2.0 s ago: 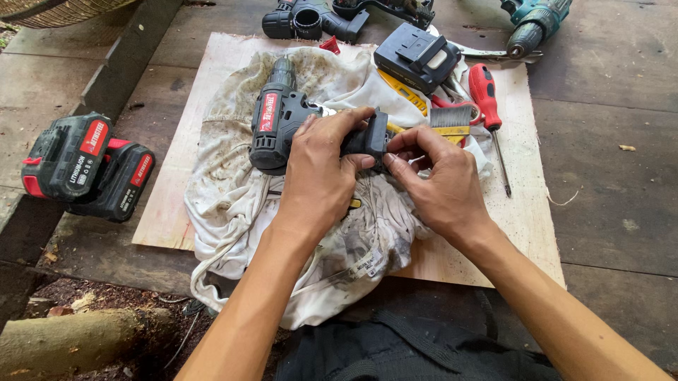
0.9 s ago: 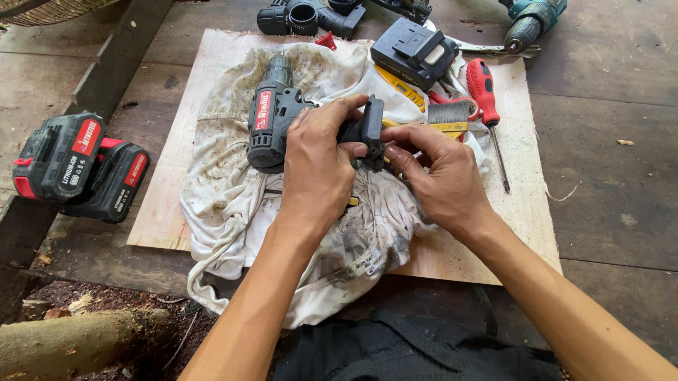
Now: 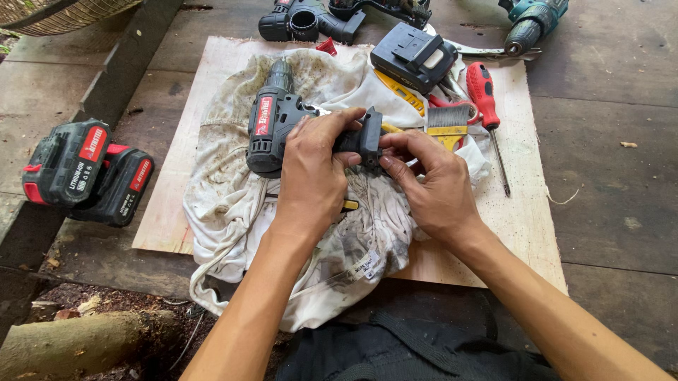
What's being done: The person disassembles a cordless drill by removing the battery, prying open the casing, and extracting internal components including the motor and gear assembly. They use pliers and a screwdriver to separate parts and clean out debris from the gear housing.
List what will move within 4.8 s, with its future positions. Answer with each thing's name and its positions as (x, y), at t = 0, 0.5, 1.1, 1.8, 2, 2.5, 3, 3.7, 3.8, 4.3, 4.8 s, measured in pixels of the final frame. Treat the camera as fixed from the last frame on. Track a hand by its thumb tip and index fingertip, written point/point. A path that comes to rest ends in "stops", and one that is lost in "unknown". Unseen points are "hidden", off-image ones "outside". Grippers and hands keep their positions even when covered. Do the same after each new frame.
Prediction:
left hand: (350, 153)/(362, 109) (354, 156)/(367, 111) (358, 159)/(358, 127) (345, 147)/(331, 94) (345, 145)/(336, 97) (342, 147)/(341, 105) (341, 149)/(341, 110) (329, 146)/(335, 107) (334, 148)/(340, 108) (343, 147)/(354, 116) (356, 158)/(358, 129)
right hand: (384, 160)/(382, 144) (386, 161)/(384, 143) (384, 162)/(384, 134) (364, 145)/(359, 107) (367, 147)/(361, 110) (366, 147)/(358, 114) (361, 147)/(355, 114) (358, 153)/(352, 120) (358, 154)/(353, 121) (365, 160)/(376, 118) (370, 136)/(381, 117)

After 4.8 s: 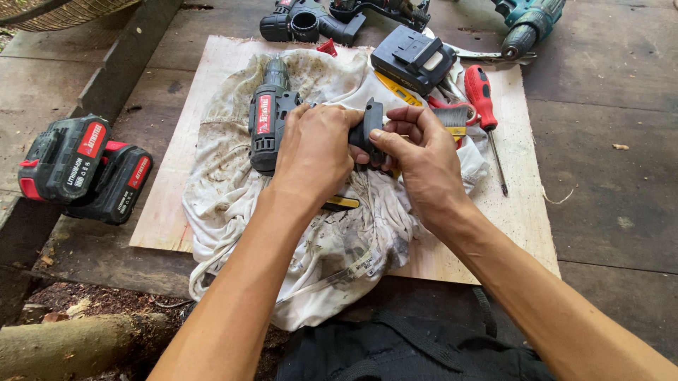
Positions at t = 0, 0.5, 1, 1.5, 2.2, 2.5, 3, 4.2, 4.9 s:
black cordless drill with red label: (297, 123) (303, 124) (302, 126) (296, 125) (296, 127) (294, 119) (300, 129) (347, 163) (355, 161)
left hand: (362, 154)/(365, 127) (248, 129)/(244, 141) (277, 120)/(275, 145) (266, 113)/(280, 121) (270, 112)/(281, 123) (265, 110)/(279, 116) (275, 144)/(273, 129) (342, 171)/(329, 161) (350, 169)/(337, 160)
right hand: (377, 133)/(387, 116) (383, 123)/(389, 110) (387, 122)/(387, 111) (386, 115)/(386, 102) (383, 117)/(382, 103) (385, 107)/(382, 111) (383, 121)/(385, 96) (328, 132)/(327, 144) (337, 131)/(339, 152)

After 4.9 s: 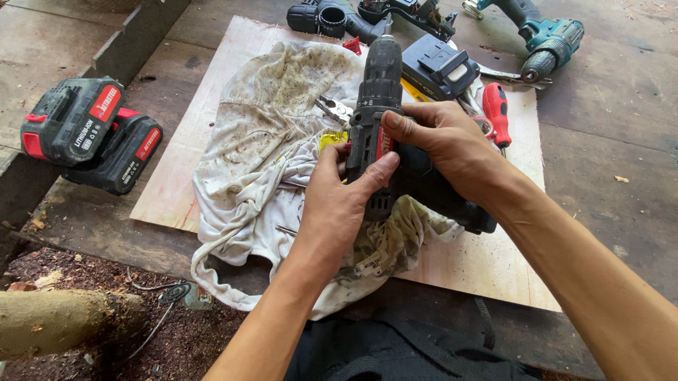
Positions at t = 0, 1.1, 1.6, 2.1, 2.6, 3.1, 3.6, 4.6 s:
black cordless drill with red label: (394, 151) (376, 150) (346, 142) (338, 146) (336, 145) (335, 144) (339, 144) (342, 143)
left hand: (390, 158)/(372, 149) (362, 154)/(359, 150) (330, 136)/(332, 147) (316, 137)/(332, 144) (312, 134)/(328, 141) (311, 128)/(321, 139) (318, 136)/(332, 140) (323, 128)/(339, 147)
right hand: (385, 117)/(377, 141) (363, 125)/(366, 93) (362, 182)/(363, 120) (355, 174)/(352, 128) (350, 174)/(350, 127) (355, 175)/(349, 124) (355, 171)/(363, 132) (352, 164)/(358, 126)

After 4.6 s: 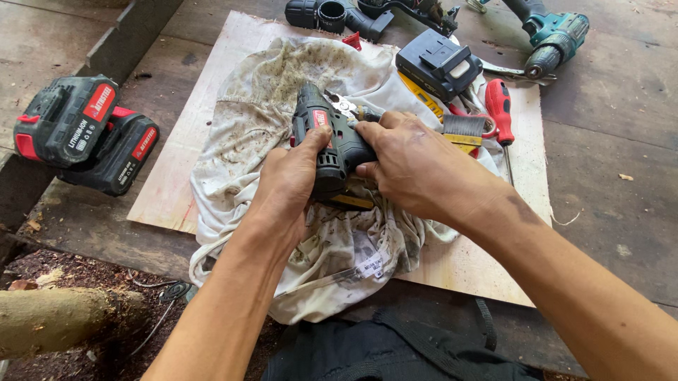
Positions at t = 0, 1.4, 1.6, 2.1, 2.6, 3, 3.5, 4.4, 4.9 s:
black cordless drill with red label: (342, 144) (348, 142) (348, 147) (346, 145) (346, 144) (357, 148) (359, 144) (345, 129) (340, 132)
left hand: (323, 129)/(339, 148) (328, 118)/(335, 121) (331, 119)/(340, 128) (332, 128)/(341, 132) (329, 122)/(326, 127) (353, 135)/(344, 135) (338, 121)/(341, 136) (301, 110)/(322, 118) (296, 107)/(314, 110)
right hand: (352, 166)/(358, 127) (346, 125)/(351, 114) (352, 129)/(346, 134) (348, 131)/(350, 108) (340, 115)/(343, 116) (349, 116)/(339, 129) (359, 98)/(347, 128) (436, 97)/(420, 137) (426, 130)/(417, 144)

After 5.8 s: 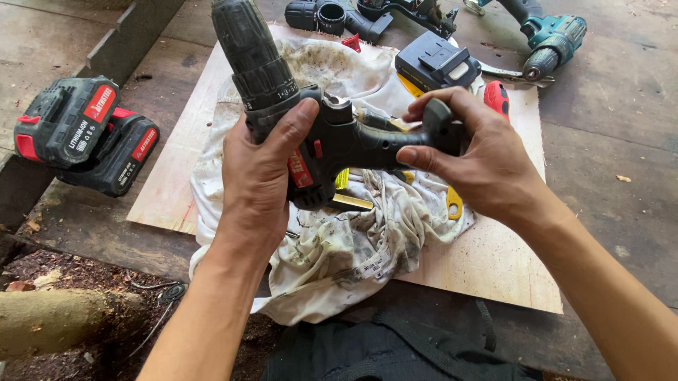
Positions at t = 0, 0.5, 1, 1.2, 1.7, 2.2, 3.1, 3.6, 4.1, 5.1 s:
black cordless drill with red label: (331, 141) (335, 147) (302, 161) (286, 163) (284, 164) (294, 157) (292, 161) (302, 160) (311, 160) (318, 154)
left hand: (310, 109)/(305, 101) (334, 134)/(317, 105) (269, 97)/(291, 113) (269, 102)/(275, 113) (281, 110)/(279, 123) (290, 91)/(296, 99) (290, 90)/(287, 106) (302, 96)/(292, 108) (265, 96)/(286, 115) (289, 197)/(266, 143)
right hand: (397, 162)/(411, 112) (369, 141)/(366, 87) (437, 124)/(434, 123) (431, 141)/(430, 137) (418, 159)/(413, 156) (414, 155)/(411, 152) (454, 142)/(454, 140) (358, 155)/(369, 142) (323, 195)/(353, 157) (321, 186)/(361, 160)

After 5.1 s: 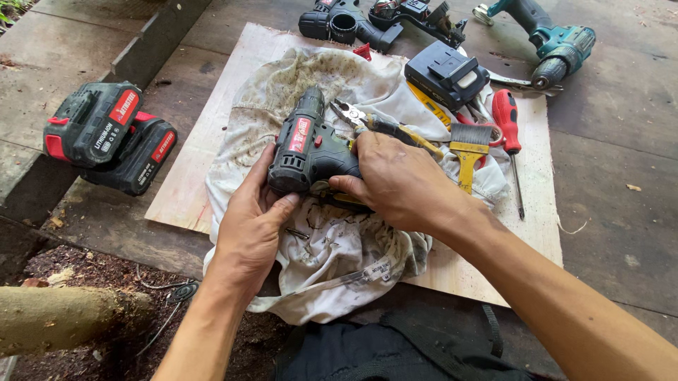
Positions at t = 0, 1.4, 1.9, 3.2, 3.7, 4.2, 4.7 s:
left hand: (300, 195)/(279, 144) (291, 188)/(277, 143) (290, 192)/(278, 145) (296, 185)/(284, 146) (300, 186)/(291, 148) (307, 193)/(287, 147) (318, 187)/(291, 142)
right hand: (331, 184)/(370, 160) (305, 193)/(313, 125) (341, 189)/(373, 152) (338, 180)/(376, 152) (344, 175)/(378, 149) (342, 187)/(372, 151) (345, 177)/(368, 147)

